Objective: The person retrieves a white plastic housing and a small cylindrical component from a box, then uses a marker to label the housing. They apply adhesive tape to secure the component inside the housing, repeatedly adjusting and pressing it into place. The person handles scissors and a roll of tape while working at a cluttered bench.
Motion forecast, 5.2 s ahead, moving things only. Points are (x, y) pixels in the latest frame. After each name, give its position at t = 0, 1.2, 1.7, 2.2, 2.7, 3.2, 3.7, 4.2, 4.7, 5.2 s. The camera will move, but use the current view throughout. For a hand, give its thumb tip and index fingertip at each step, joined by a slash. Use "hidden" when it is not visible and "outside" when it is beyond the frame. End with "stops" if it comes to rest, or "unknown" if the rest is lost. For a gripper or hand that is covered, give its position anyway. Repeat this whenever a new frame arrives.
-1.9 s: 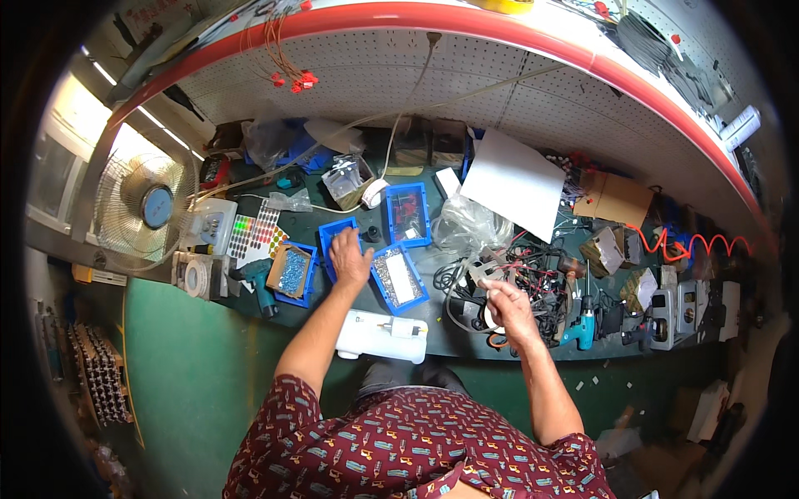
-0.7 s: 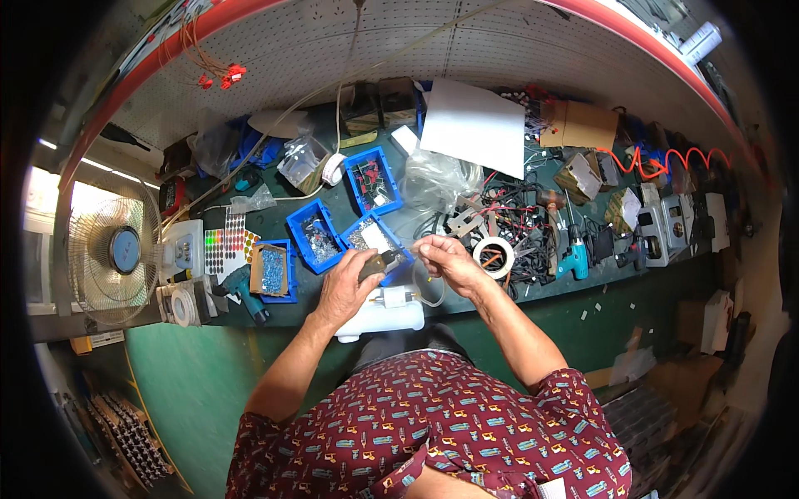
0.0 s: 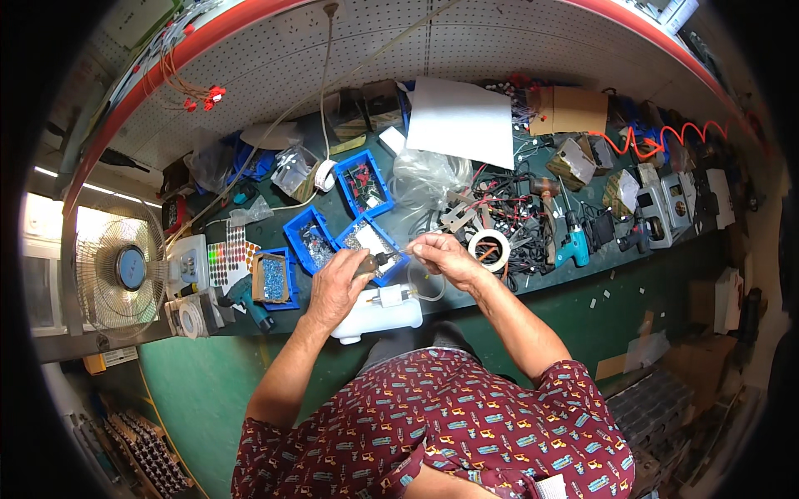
small dark bottle: (368, 264) (341, 224) (340, 212) stops
clear plastic tubing: (431, 287) (425, 273) (418, 262) (417, 283) (418, 284) (421, 290) stops
left hand: (370, 279)/(367, 253) (350, 232)/(344, 215) (339, 252)/(332, 231) (355, 309)/(341, 289) (355, 308)/(342, 291) (354, 309)/(344, 294) stops
right hand: (415, 248)/(408, 253) (435, 239)/(434, 243) (391, 279)/(392, 276) (372, 299)/(367, 297) (371, 302)/(371, 300) (369, 305)/(373, 304) stops

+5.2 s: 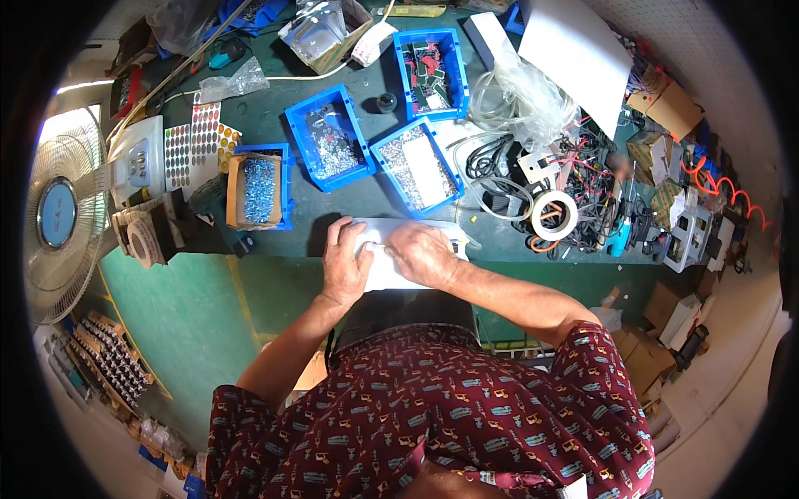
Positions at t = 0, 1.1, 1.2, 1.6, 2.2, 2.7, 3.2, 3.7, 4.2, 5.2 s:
white plastic housing: (390, 257) (398, 245) (396, 242) (401, 250) stops
clear plastic tubing: (467, 240) (468, 208) stops
white sheet: (576, 56) (576, 56) (576, 56) (576, 56) (576, 56) (576, 56) (576, 56) (576, 56) (572, 48) (680, 129)
left hand: (367, 246)/(362, 225) (348, 228)/(334, 204) (348, 227)/(335, 202) (412, 234)/(411, 222) (286, 263)/(287, 277) (298, 246)/(297, 263) (311, 210)/(307, 229) (399, 201)/(385, 224) (412, 256)/(408, 285) (415, 281)/(412, 307)
right hand: (393, 250)/(399, 247) (460, 246)/(469, 223) (488, 237)/(494, 222) (566, 246)/(563, 243) (530, 258)/(529, 262) (512, 269)/(511, 273) (504, 285)/(500, 288) (572, 220)/(568, 218) (589, 100)/(590, 99) (597, 169)/(597, 164)

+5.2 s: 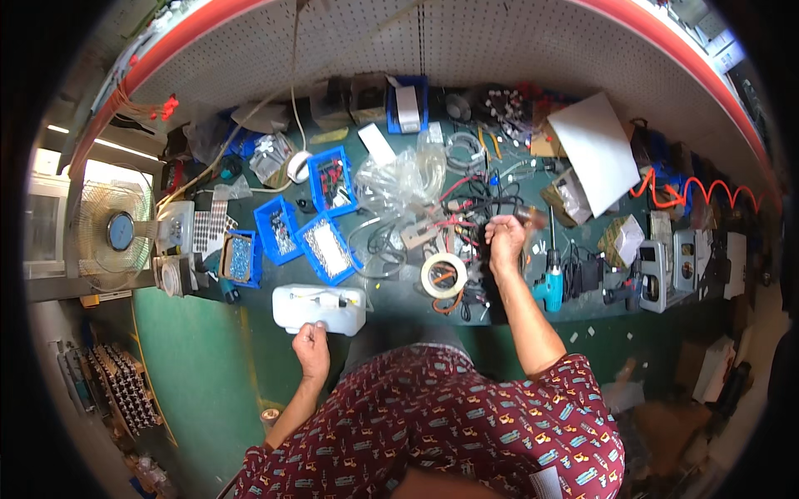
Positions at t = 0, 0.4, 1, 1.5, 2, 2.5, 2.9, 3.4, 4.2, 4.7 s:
orange-handled scissors: (444, 292) (444, 292) (476, 294) (484, 311) (471, 333) (566, 312) (388, 290) (272, 310) (309, 342) (317, 328)
roll of white tape: (443, 274) (443, 274) (462, 274) (479, 290) (470, 309) (457, 274) (466, 263) stops
left hand: (318, 323)/(316, 342) (311, 307)/(309, 325) (288, 307)/(286, 323) (294, 294)/(291, 309) (454, 321)/(460, 292) (468, 304)/(466, 291) (427, 316)/(426, 295) (302, 322)/(294, 308) (323, 352)/(327, 355) (330, 335)/(332, 336)
right hand: (498, 225)/(494, 220) (475, 306)/(474, 303) (496, 303)/(500, 296) (520, 317)/(524, 307) (509, 339)/(509, 329) (588, 320)/(591, 313) (432, 303)/(428, 291) (289, 316)/(287, 311) (337, 296)/(337, 286) (337, 295)/(336, 288)

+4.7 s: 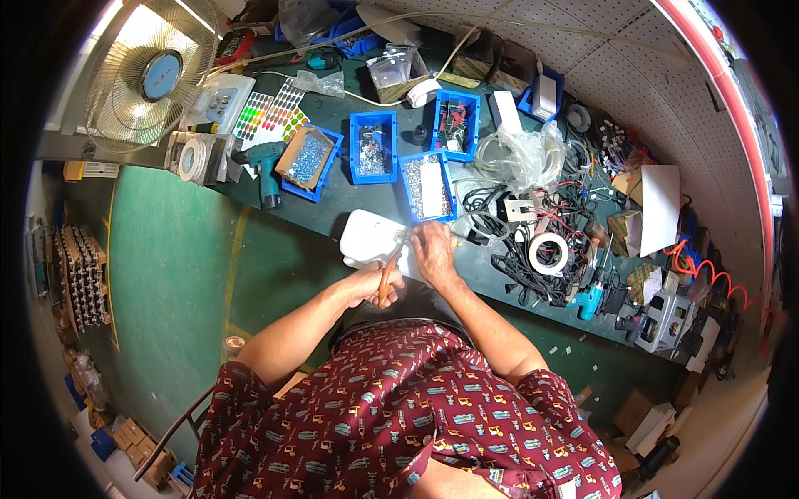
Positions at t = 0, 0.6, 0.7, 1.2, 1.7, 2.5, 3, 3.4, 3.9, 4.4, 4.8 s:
white plastic housing: (383, 246) (383, 246) (383, 246) (383, 246) (383, 246) (383, 246) (400, 253) stops
clear plastic tubing: (464, 220) (464, 218) (464, 218) (464, 218) (465, 217) (468, 220) (477, 211) (469, 243) (461, 249) (464, 245) (474, 238)
orange-handled scissors: (391, 269) (395, 267) (395, 267) (394, 269) (394, 264) (328, 215) (333, 204) stops
left hand: (403, 281)/(398, 282) (406, 274)/(407, 281) (406, 274)/(407, 281) (405, 280)/(404, 280) (404, 278)/(401, 276) (331, 235)/(319, 222) (391, 238)/(394, 229) (386, 233)/(392, 224) (385, 259)/(386, 226) (391, 253)/(392, 219) (386, 243)/(393, 217)
right hand: (415, 239)/(417, 231) (417, 240)/(417, 232) (417, 240)/(417, 232) (417, 241)/(417, 232) (418, 240)/(419, 232) (472, 234)/(477, 222) (468, 240)/(463, 232) (446, 175)/(454, 159) (413, 145)/(420, 127) (430, 179)/(435, 166) (417, 256)/(423, 234)

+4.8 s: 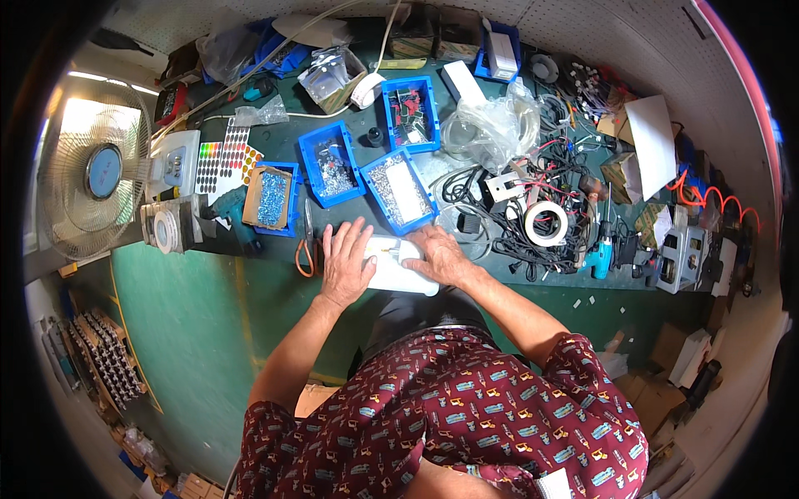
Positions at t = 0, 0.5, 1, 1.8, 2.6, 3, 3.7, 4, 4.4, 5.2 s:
white plastic housing: (391, 264) (392, 271) (415, 274) (486, 271) (484, 270) (482, 270) (475, 269) (446, 268) (407, 271) (408, 270)
left hand: (373, 261)/(372, 233) (360, 260)/(356, 229) (362, 264)/(336, 231) (405, 266)/(405, 249) (402, 265)/(403, 253) (401, 264)/(401, 253) (396, 259)/(393, 248) (379, 251)/(376, 244) (384, 249)/(384, 242) (384, 253)/(384, 247)
right hand: (408, 264)/(409, 238) (403, 263)/(409, 237) (417, 263)/(423, 237) (432, 271)/(435, 244) (431, 271)/(435, 243) (429, 271)/(432, 243) (425, 269)/(430, 242) (410, 265)/(421, 238) (420, 263)/(422, 236) (420, 265)/(419, 239)

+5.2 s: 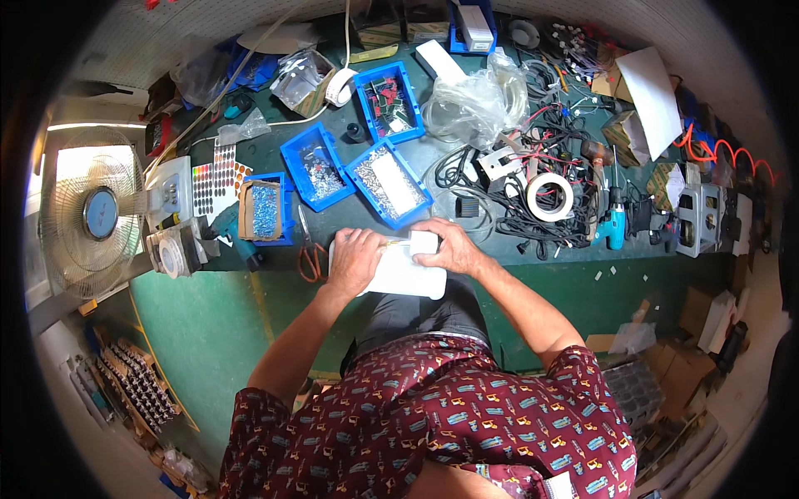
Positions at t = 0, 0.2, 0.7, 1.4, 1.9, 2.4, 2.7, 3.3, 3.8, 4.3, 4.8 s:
left hand: (382, 249)/(381, 243) (381, 249)/(381, 244) (380, 252)/(381, 247) (384, 255)/(383, 248) (379, 259)/(378, 254) (380, 261)/(378, 256) (381, 262)/(378, 258) (381, 263)/(378, 259) (376, 298)/(390, 258) (384, 295)/(389, 247) (389, 293)/(394, 248)
right hand: (420, 257)/(417, 230) (427, 258)/(414, 230) (417, 261)/(408, 236) (413, 261)/(409, 245) (415, 266)/(410, 247) (414, 271)/(408, 252) (412, 272)/(408, 253) (410, 273)/(405, 254) (412, 271)/(413, 239) (422, 264)/(421, 238) (429, 258)/(429, 250)

